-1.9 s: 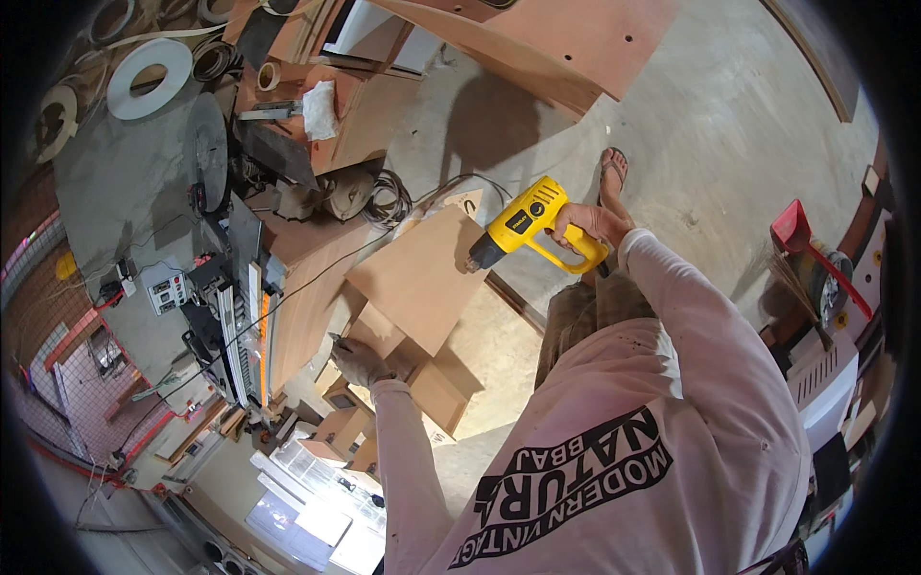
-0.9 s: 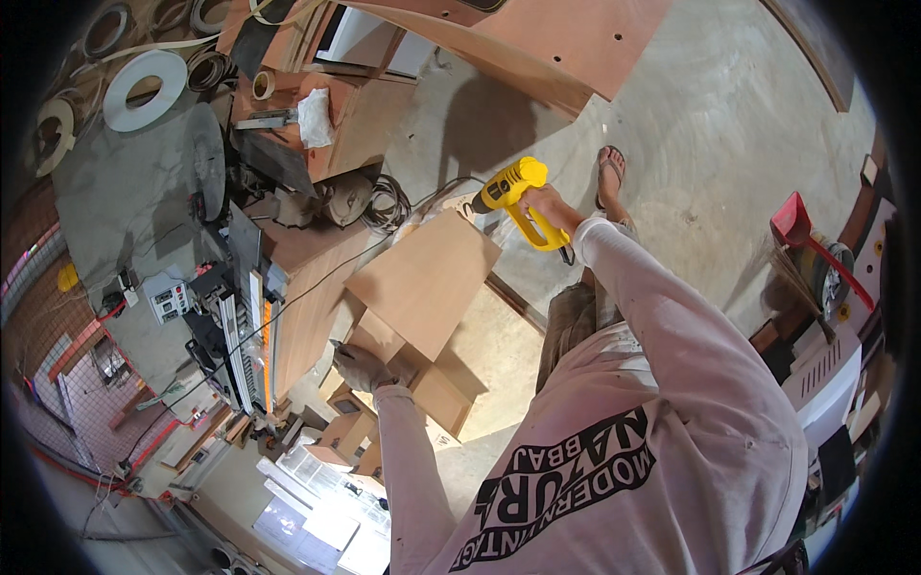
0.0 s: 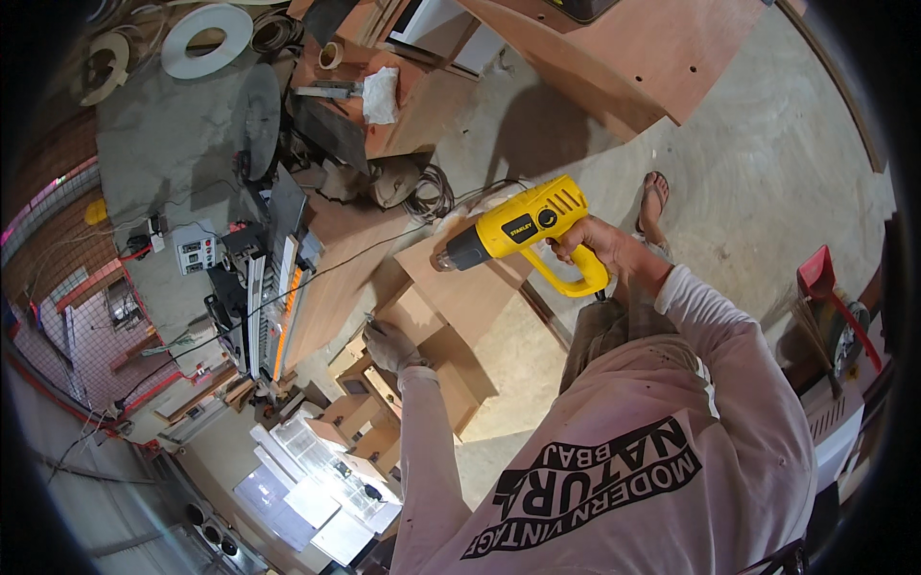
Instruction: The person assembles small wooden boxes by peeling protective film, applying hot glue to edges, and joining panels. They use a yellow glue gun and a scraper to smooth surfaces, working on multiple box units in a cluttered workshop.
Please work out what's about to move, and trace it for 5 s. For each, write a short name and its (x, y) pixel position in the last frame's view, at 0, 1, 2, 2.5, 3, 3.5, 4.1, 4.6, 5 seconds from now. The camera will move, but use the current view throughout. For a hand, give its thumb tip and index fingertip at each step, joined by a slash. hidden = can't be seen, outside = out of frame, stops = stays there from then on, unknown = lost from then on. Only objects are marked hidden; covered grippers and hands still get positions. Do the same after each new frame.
yellow heat gun: (524, 224) (574, 238) (570, 245) (530, 203) (559, 199) (565, 204) (574, 225) (549, 224) (528, 207)
right hand: (562, 254)/(548, 242) (604, 259)/(593, 252) (597, 268)/(586, 263) (557, 230)/(548, 219) (574, 213)/(572, 219) (579, 221)/(579, 222) (595, 237)/(589, 232) (580, 241)/(568, 232) (569, 235)/(559, 229)

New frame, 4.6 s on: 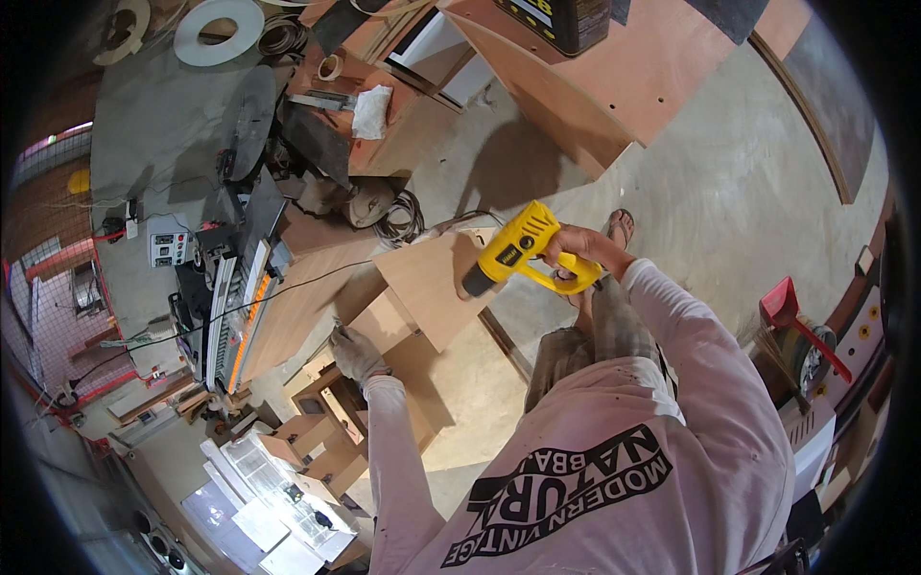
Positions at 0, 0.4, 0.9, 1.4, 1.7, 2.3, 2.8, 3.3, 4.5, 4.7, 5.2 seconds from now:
yellow heat gun: (518, 244) (498, 230) (532, 263) (493, 230) (527, 237) (516, 210) (498, 178) (525, 238) (293, 157) (298, 130) (329, 80)
black and yellow utility knife: hidden hidden hidden (370, 364) (375, 365) (376, 367) (375, 370) (375, 370) (375, 391) (374, 388) (377, 383)
left hand: (344, 328)/(339, 331) (348, 328)/(337, 324) (350, 325)/(340, 324) (358, 319)/(345, 317) (361, 314)/(351, 315) (362, 316)/(350, 316) (362, 318)/(349, 316) (362, 318)/(350, 315) (370, 336)/(353, 339) (373, 335)/(353, 338) (377, 329)/(353, 334)
right hand: (547, 262)/(536, 253) (537, 254)/(528, 248) (557, 277)/(556, 274) (541, 247)/(529, 236) (576, 251)/(562, 241) (563, 226)/(543, 219) (545, 207)/(527, 196) (567, 248)/(560, 241) (352, 160)/(334, 152) (342, 134)/(319, 119) (348, 89)/(347, 81)

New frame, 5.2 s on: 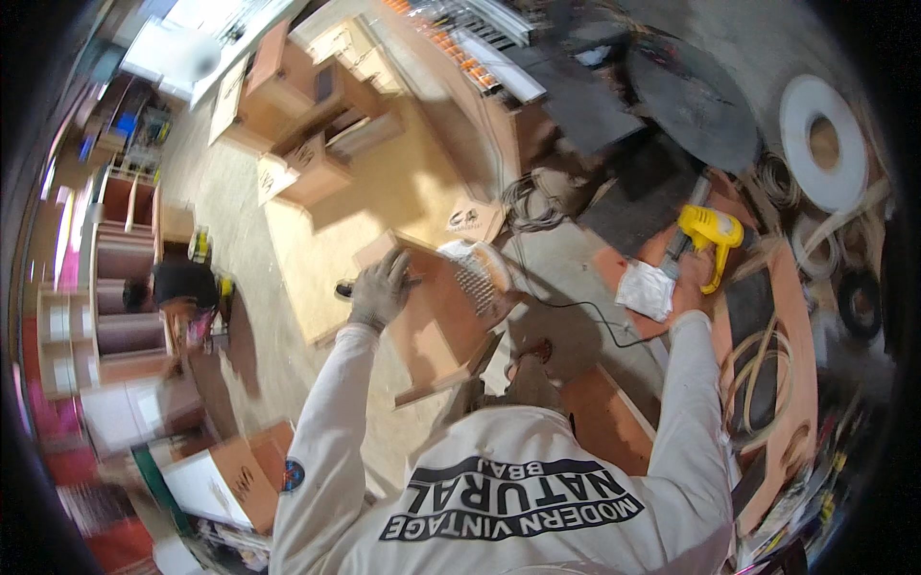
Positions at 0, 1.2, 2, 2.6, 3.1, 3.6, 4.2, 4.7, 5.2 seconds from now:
yellow heat gun: (707, 230) (637, 298) stops
black and yellow utility knife: (350, 289) (424, 321) (430, 386) (416, 392) (428, 391) (482, 375) (447, 369) (411, 402) (454, 383)
small wooden drawer box: (430, 316) (385, 334) (389, 326) (391, 325) (395, 325) (398, 332) (392, 329) (399, 318) (399, 330)
left hand: (409, 282)/(404, 252) (335, 371)/(330, 379) (411, 398)/(413, 384) (418, 397)/(417, 383) (422, 398)/(421, 383) (421, 399)/(417, 384) (414, 397)/(414, 382) (434, 389)/(426, 379) (420, 395)/(418, 382)
right hand: (687, 249)/(696, 247) (454, 331)/(429, 312) (473, 372)/(432, 367) (445, 382)/(412, 379) (462, 376)/(426, 378) (528, 362)/(483, 362) (500, 357)/(455, 355) (450, 390)/(414, 387) (494, 371)/(456, 372)

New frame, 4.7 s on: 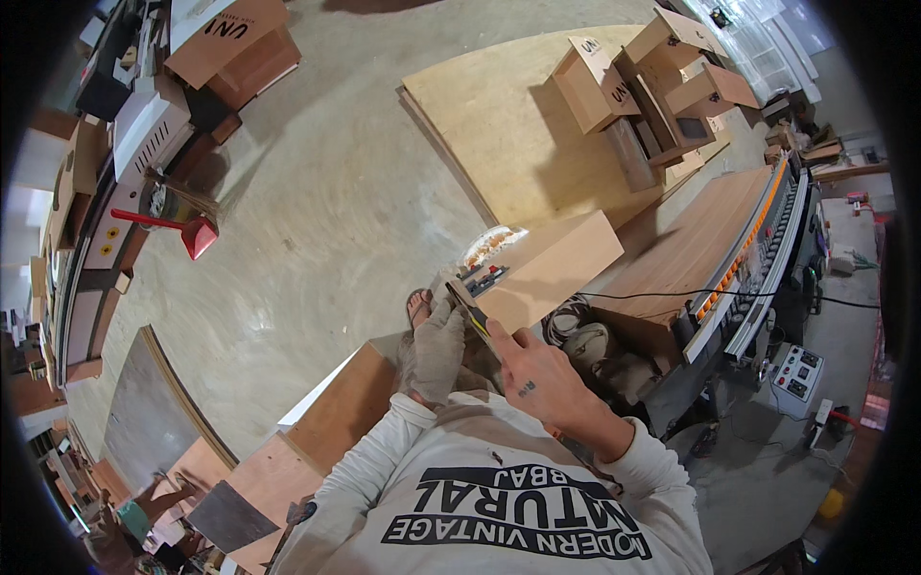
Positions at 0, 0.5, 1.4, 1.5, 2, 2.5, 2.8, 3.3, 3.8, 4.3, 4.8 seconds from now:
black and yellow utility knife: (472, 315) (502, 361) (538, 405) (557, 411) (480, 329) (490, 343) (503, 370) (518, 360) (483, 334) (520, 384) (493, 348)
left hand: (459, 311)/(465, 297) (462, 307)/(472, 298) (476, 318)/(478, 309) stops
right hand: (507, 368)/(496, 321) (529, 405)/(516, 362) (554, 446)/(544, 409) (565, 446)/(562, 410) (502, 368)/(499, 322) (518, 383)/(508, 335) (534, 414)/(525, 371) (548, 413)/(542, 366) (511, 371)/(501, 325) (546, 425)/(538, 385) (522, 383)/(512, 342)

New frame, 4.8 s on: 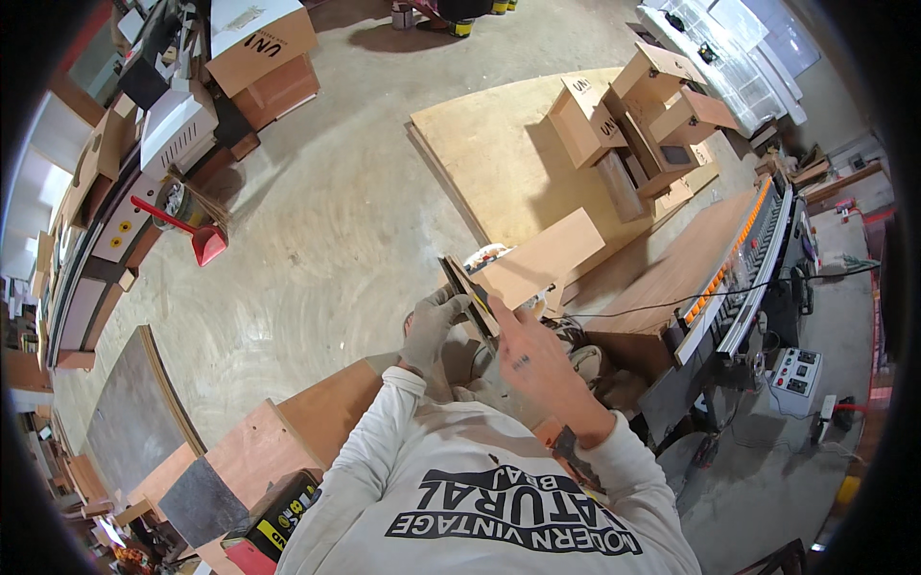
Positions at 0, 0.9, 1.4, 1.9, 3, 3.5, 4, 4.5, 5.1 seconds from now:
black and yellow utility knife: (482, 306) (505, 361) (527, 384) (487, 365) (492, 372) (496, 369) (495, 368) (508, 380) (493, 350)
left hand: (464, 299)/(471, 289) (460, 304)/(468, 295) (458, 289)/(462, 274) (450, 292)/(459, 285) (464, 297)/(456, 287) stops
right hand: (510, 342)/(500, 300) (531, 406)/(521, 367) (538, 416)/(537, 384) (492, 388)/(495, 366) (497, 391)/(502, 376) (502, 395)/(509, 375) (503, 394)/(509, 374) (512, 412)/(517, 387) (519, 397)/(512, 354)

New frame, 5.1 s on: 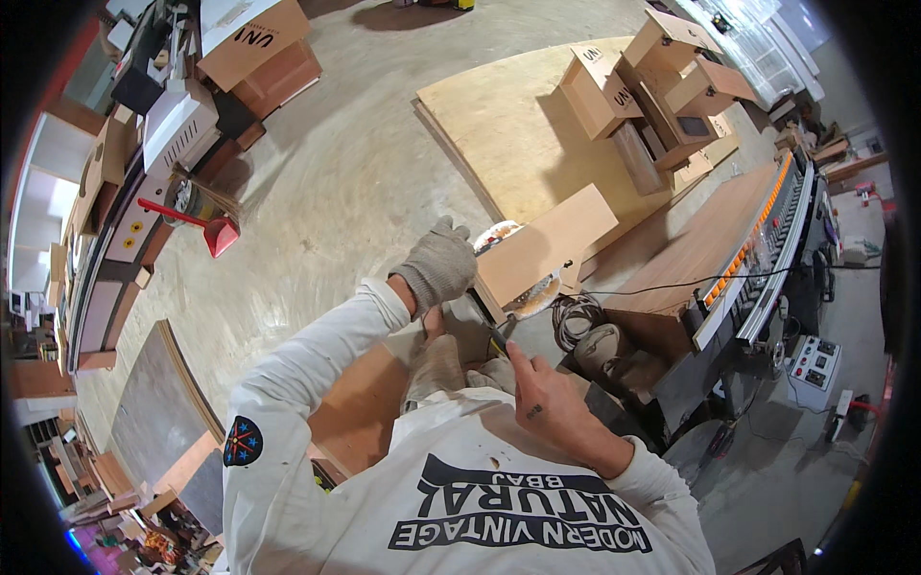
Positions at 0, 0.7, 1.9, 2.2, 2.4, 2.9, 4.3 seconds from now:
black and yellow utility knife: (497, 341) (474, 295) (498, 335) (474, 311) (491, 339) (497, 348) (545, 239)
small wooden drawer box: (541, 247) (540, 247) (542, 248) (540, 248) (539, 253) (533, 253) (522, 229)
left hand: (460, 279)/(454, 271) (456, 275)/(453, 270) (458, 282)/(449, 277) (456, 283)/(448, 284) (453, 290)/(447, 290) (447, 280)/(437, 275) (457, 269)/(438, 245)
right hand: (523, 390)/(516, 346) (500, 339)/(490, 299) (517, 387)/(512, 341) (491, 358)/(483, 315) (506, 396)/(502, 347) (509, 369)/(506, 349) (520, 250)/(529, 244)

